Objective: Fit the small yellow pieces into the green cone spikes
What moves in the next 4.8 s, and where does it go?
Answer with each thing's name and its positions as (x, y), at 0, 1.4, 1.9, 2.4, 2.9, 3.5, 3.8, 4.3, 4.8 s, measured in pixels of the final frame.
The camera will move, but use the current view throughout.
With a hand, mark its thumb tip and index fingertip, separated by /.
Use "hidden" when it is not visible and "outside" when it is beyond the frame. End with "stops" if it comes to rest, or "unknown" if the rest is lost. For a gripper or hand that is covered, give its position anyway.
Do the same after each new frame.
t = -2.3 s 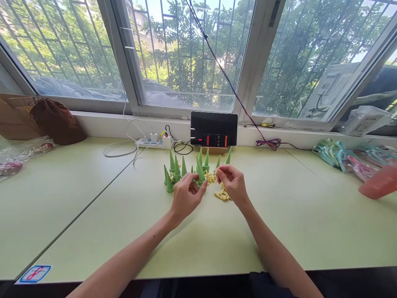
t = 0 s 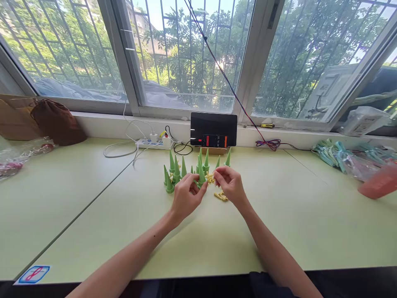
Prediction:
right hand: (215, 173)/(215, 175) (210, 178)/(209, 176) stops

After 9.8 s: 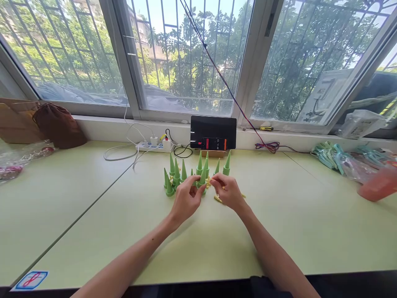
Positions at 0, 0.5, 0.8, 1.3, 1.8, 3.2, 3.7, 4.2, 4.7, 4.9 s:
left hand: (206, 186)/(203, 181) (208, 185)/(205, 185) (208, 185)/(206, 185) (207, 185)/(206, 184) (207, 185)/(206, 184) (209, 186)/(207, 186) (208, 187)/(207, 187) (207, 188)/(207, 188) (208, 189)/(206, 189) (206, 186)/(203, 191)

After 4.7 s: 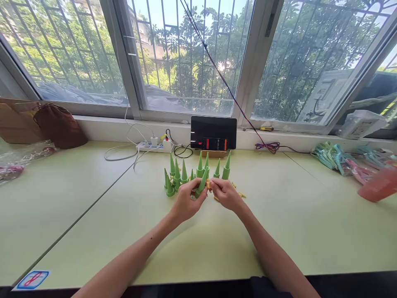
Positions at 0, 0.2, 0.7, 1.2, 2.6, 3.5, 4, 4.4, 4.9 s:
green cone spike: (202, 183) (203, 181) (178, 165) (175, 189) stops
small yellow piece: (208, 184) (209, 184) (185, 167) (180, 188) hidden hidden hidden hidden hidden
left hand: (208, 189)/(206, 189) (206, 187)/(203, 191) (184, 170)/(181, 176) (181, 191)/(174, 199) (221, 209)/(218, 217) unknown
right hand: (210, 182)/(213, 193) (210, 182)/(213, 191) (211, 178)/(216, 188) (209, 179)/(217, 189) (219, 179)/(221, 187) (218, 180)/(222, 188) (222, 175)/(224, 184) (233, 169)/(233, 176) (232, 171)/(231, 175)

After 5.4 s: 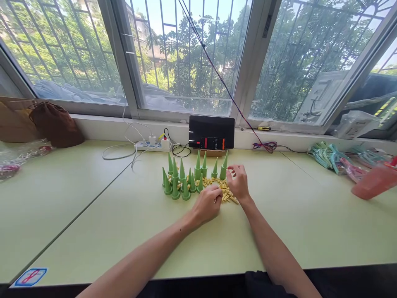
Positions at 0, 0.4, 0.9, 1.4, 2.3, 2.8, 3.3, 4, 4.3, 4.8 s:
green cone spike: (205, 161) (205, 161) (205, 161) (205, 161) (206, 159) (207, 159) (209, 149) (221, 169) (233, 163) (237, 172)
green cone spike: (204, 172) (204, 172) (204, 172) (204, 172) (204, 170) (204, 169) (205, 158) (215, 183) stops
left hand: (218, 196)/(221, 202) (218, 197)/(222, 203) (219, 198)/(221, 205) (219, 198)/(221, 206) (220, 202)/(222, 209) (222, 203)/(224, 210) (221, 202)/(223, 210) (212, 196)/(215, 203) (211, 198)/(216, 204) (213, 197)/(217, 201)
right hand: (228, 170)/(227, 170) (225, 172)/(223, 168) (228, 168)/(226, 162) (211, 170)/(201, 160) (206, 172)/(202, 166) (206, 170)/(202, 165) (208, 158)/(204, 153) (217, 180)/(212, 174) (228, 169)/(223, 165) (236, 173)/(230, 173)

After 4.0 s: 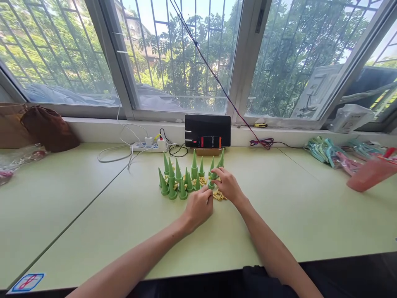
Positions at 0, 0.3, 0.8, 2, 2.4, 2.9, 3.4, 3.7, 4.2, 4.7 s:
green cone spike: (217, 168) (228, 161) (233, 170) stops
small yellow piece: hidden hidden hidden (218, 179) (217, 181) (216, 178) (214, 179) (214, 179) (215, 189) (214, 186)
left hand: (209, 195)/(213, 201) (209, 196)/(214, 202) (210, 195)/(215, 199) (212, 191)/(217, 181) (214, 191)/(218, 182) stops
right hand: (214, 179)/(210, 173) (225, 167)/(220, 163) (233, 171)/(228, 171) (220, 179)/(219, 181) (220, 184)/(220, 186) (220, 177)/(219, 179) (217, 182)/(215, 185) (216, 182)/(214, 183) (220, 192)/(214, 193) (217, 191)/(216, 194)

